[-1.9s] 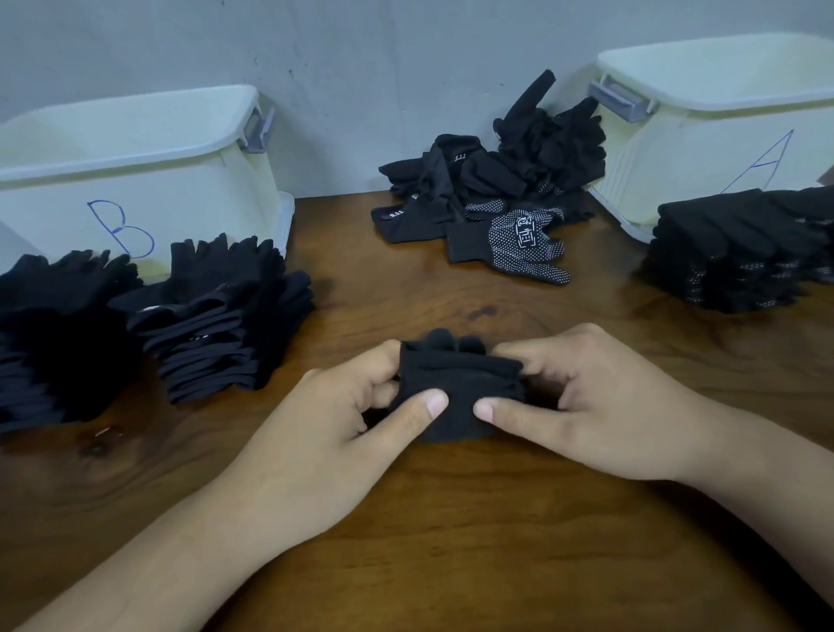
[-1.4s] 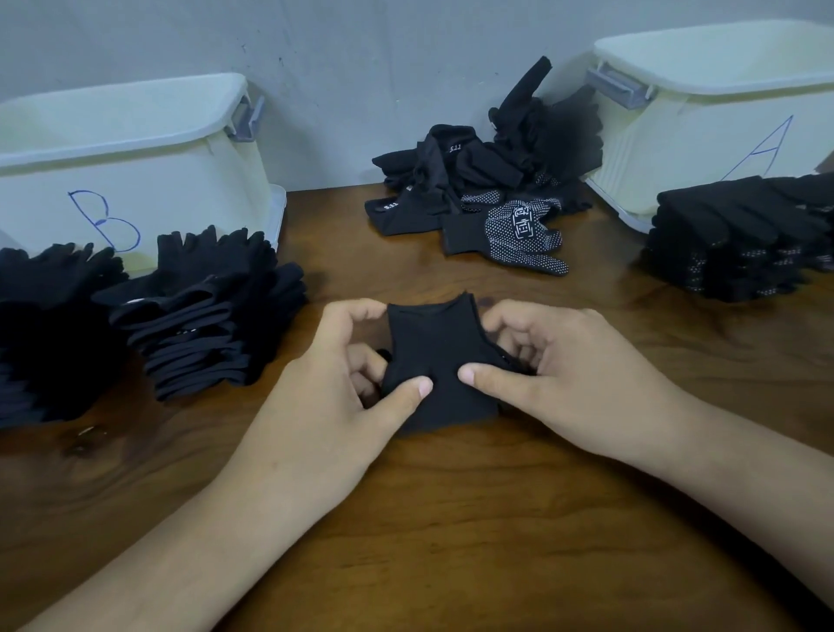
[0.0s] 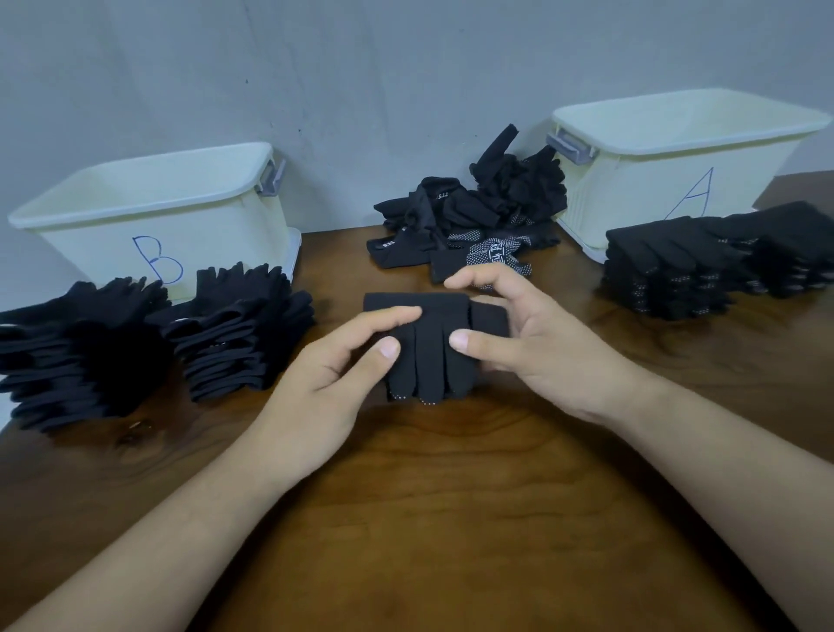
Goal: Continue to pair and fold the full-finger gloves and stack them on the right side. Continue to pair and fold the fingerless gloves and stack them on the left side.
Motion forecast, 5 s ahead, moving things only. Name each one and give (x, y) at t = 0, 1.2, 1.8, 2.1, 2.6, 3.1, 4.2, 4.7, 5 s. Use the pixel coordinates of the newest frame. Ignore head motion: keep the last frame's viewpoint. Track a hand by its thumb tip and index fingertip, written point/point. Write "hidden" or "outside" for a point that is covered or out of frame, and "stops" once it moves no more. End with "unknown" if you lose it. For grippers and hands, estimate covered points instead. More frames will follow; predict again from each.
folded pair of black full-finger gloves: (433, 344) (818, 206) (790, 226) stops
black full-finger glove with white dots: (480, 257) (480, 257) (480, 257) (480, 257) (480, 257) (478, 265) (464, 351) (458, 349) (461, 359)
left hand: (390, 342)/(419, 311) (808, 138)/(799, 179) (806, 169)/(762, 217) (784, 179)/(773, 195) (517, 272)/(529, 272) (419, 292)/(431, 280) (451, 312)/(443, 254) (452, 302)/(454, 266) (472, 340)/(460, 291)
right hand: (458, 338)/(448, 294) outside (816, 210)/(802, 203) outside (620, 258)/(607, 253) (472, 295)/(463, 281) (471, 316)/(464, 278) (493, 281)/(483, 266) (472, 313)/(455, 286)

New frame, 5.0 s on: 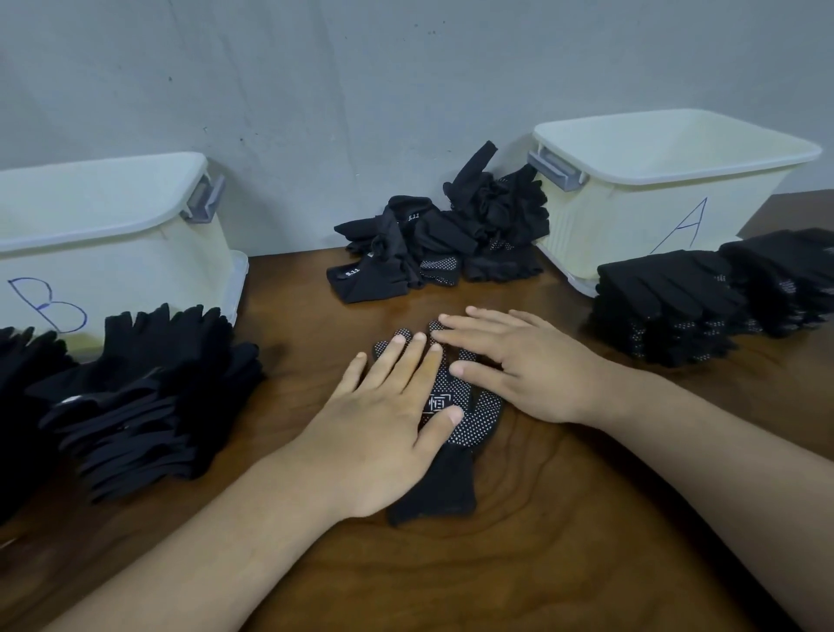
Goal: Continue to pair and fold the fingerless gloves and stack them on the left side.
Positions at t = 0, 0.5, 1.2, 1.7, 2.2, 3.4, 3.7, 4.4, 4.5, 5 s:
black full-finger glove with white dots: (443, 420) (439, 418) (427, 429) stops
black full-finger glove with white dots: (440, 262) (440, 262) (440, 262) (440, 262) (437, 266) (408, 317) (366, 281) (383, 274) (394, 263) (407, 224)
left hand: (457, 403)/(439, 337) (468, 428)/(433, 341) (448, 349)/(425, 319) (397, 327)/(400, 352) (410, 324)/(399, 367) (385, 269)/(391, 267) (322, 177)/(330, 207) (330, 188)/(347, 205) (338, 201)/(364, 207) (313, 253)/(331, 249)
right hand: (455, 364)/(432, 328) (458, 408)/(437, 330) (450, 333)/(437, 299) (453, 257)/(446, 241) (446, 277)/(438, 265) (403, 224)/(406, 255) (382, 176)/(336, 220) (392, 210)/(415, 259) (402, 203)/(401, 229) (424, 170)/(400, 162)

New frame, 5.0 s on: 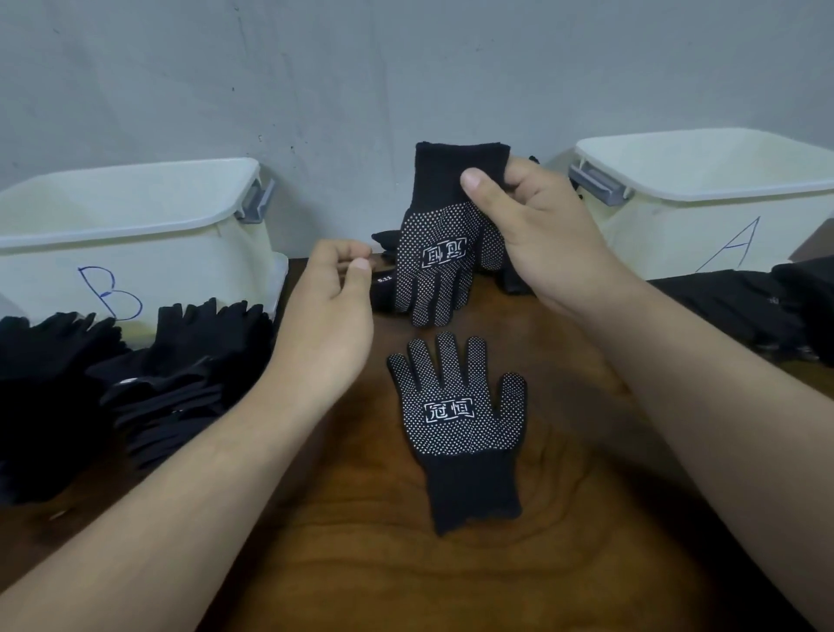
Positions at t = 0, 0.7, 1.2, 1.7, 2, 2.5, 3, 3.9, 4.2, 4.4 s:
black full-finger glove with white dots: (450, 231) (442, 383) (458, 434) (464, 431) (469, 426) (467, 415) stops
left hand: (357, 256)/(375, 252) (364, 343)/(387, 326) (398, 403)/(407, 367) (432, 428)/(437, 419) (423, 419)/(443, 392) (423, 432)/(434, 399) (424, 432)/(434, 432) (455, 438)/(444, 356) (448, 411)/(425, 342) (409, 338)/(402, 331)
right hand: (471, 178)/(448, 170) (483, 405)/(461, 395) (474, 512)/(438, 417) (519, 391)/(505, 375) (530, 378)/(510, 361) (482, 466)/(478, 464) (477, 462)/(478, 468) (478, 426)/(449, 368) (483, 378)/(464, 340) (470, 339)/(450, 321)

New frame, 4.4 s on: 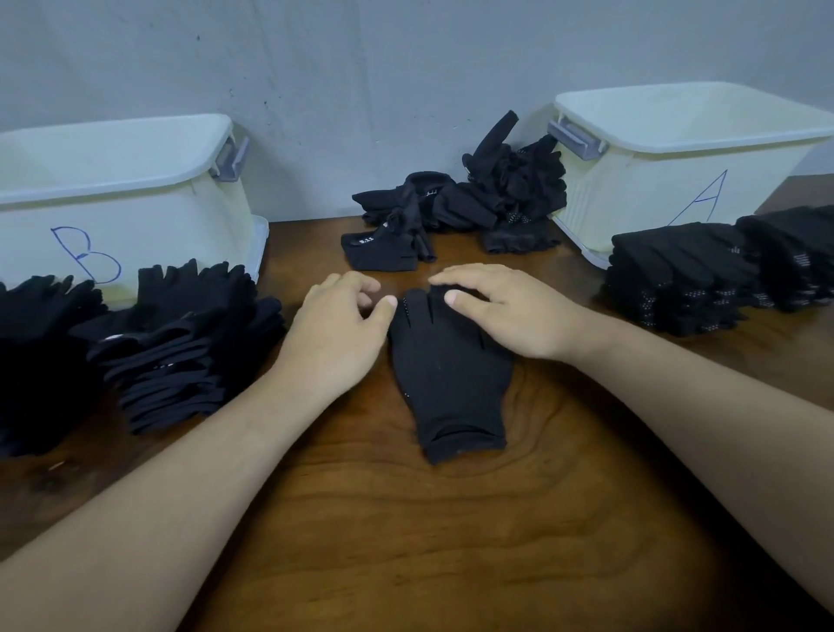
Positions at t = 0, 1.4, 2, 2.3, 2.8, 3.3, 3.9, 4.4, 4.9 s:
black full-finger glove with white dots: (451, 373) (451, 373) (451, 373) (451, 373) (451, 373) (451, 373) (452, 371) (468, 375) (462, 360)
left hand: (391, 294)/(385, 289) (402, 280)/(406, 284) (397, 382)/(407, 358) (406, 393)/(417, 364) (414, 396)/(423, 380) (410, 401)/(414, 404) (429, 392)/(457, 367) (444, 374)/(478, 364) (439, 351)/(410, 303)
right hand: (450, 295)/(432, 278) (457, 286)/(438, 269) (461, 429)/(448, 405) (467, 394)/(454, 395) (473, 388)/(457, 385) (473, 441)/(465, 425) (470, 401)/(457, 348) (491, 374)/(471, 359) (482, 346)/(482, 349)

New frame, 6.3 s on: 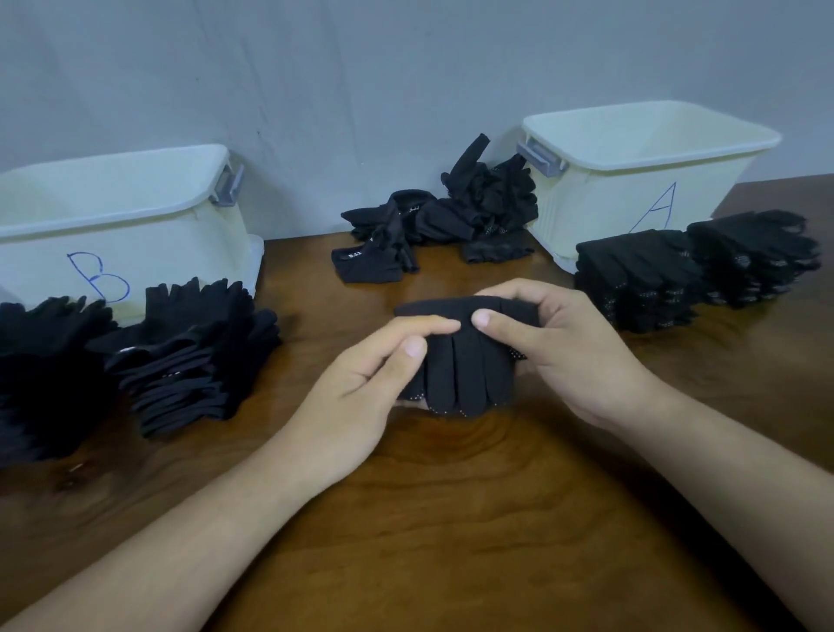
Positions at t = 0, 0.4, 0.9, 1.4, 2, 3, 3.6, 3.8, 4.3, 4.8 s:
black full-finger glove with white dots: (464, 352) (516, 291) (680, 216) (662, 245) (630, 240) stops
black full-finger glove with white dots: (464, 354) (518, 293) (682, 219) (663, 248) (629, 244) stops
black fingerless glove with white logo: (373, 257) (373, 257) (373, 257) (373, 257) (373, 257) (360, 260) (395, 271) (385, 301) (385, 312) (405, 328)
left hand: (421, 340)/(454, 318) (496, 305)/(502, 255) (627, 200)/(659, 194) (611, 227)/(620, 228) (458, 307)/(472, 310) (360, 283)/(369, 306) (407, 305)/(390, 256) (367, 290)/(360, 262) (397, 320)/(400, 283) (409, 335)/(437, 320)
right hand: (484, 317)/(470, 304) (561, 265)/(538, 257) (698, 200)/(700, 183) (679, 224)/(677, 218) (617, 241)/(614, 243) (388, 268)/(377, 259) (431, 259)/(416, 253) (434, 263)/(420, 222) (430, 290)/(418, 282) (464, 266)/(447, 257)

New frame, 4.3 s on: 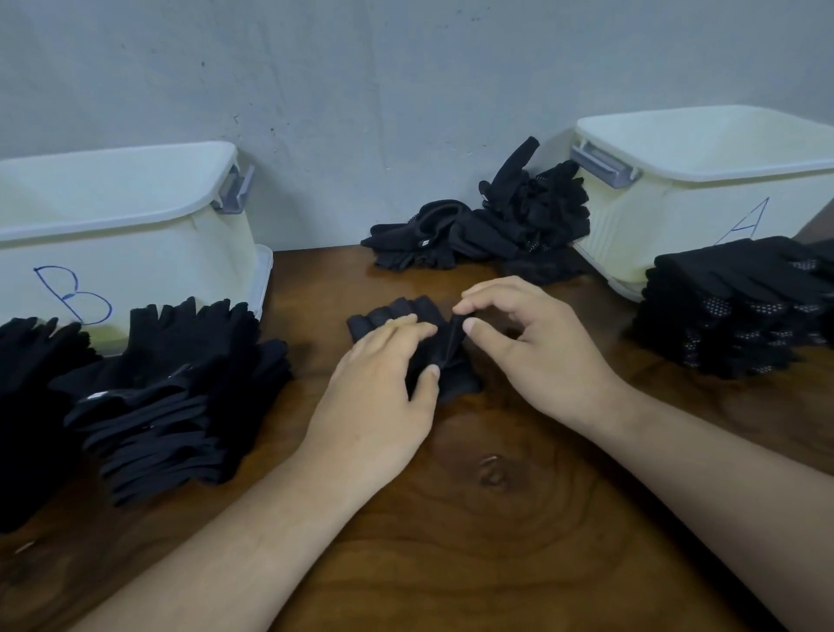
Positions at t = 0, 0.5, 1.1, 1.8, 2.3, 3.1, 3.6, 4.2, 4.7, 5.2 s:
black fingerless glove with white logo: (424, 349) (454, 375) (455, 414) stops
tangled bunch of black gloves: (537, 202) (537, 202) (537, 202) (546, 254) (437, 186) (455, 198) (354, 279) stops
dark grey fingerless glove: hidden hidden hidden hidden (393, 136) (315, 293) stops
left hand: (435, 357)/(438, 310) (454, 380)/(485, 359) (463, 376)/(464, 331) (471, 386)/(469, 361) (474, 388)/(469, 358) (479, 394)/(473, 362) (478, 394)/(468, 359) (434, 359)/(439, 347) stops
right hand: (474, 320)/(459, 310) (512, 290)/(491, 279) (506, 301)/(516, 278) (545, 281)/(544, 213) (470, 180)/(469, 136) (531, 147)/(493, 84) (477, 190)/(451, 152) (385, 266)/(345, 271) (363, 267)/(349, 278) (438, 272)/(422, 238)

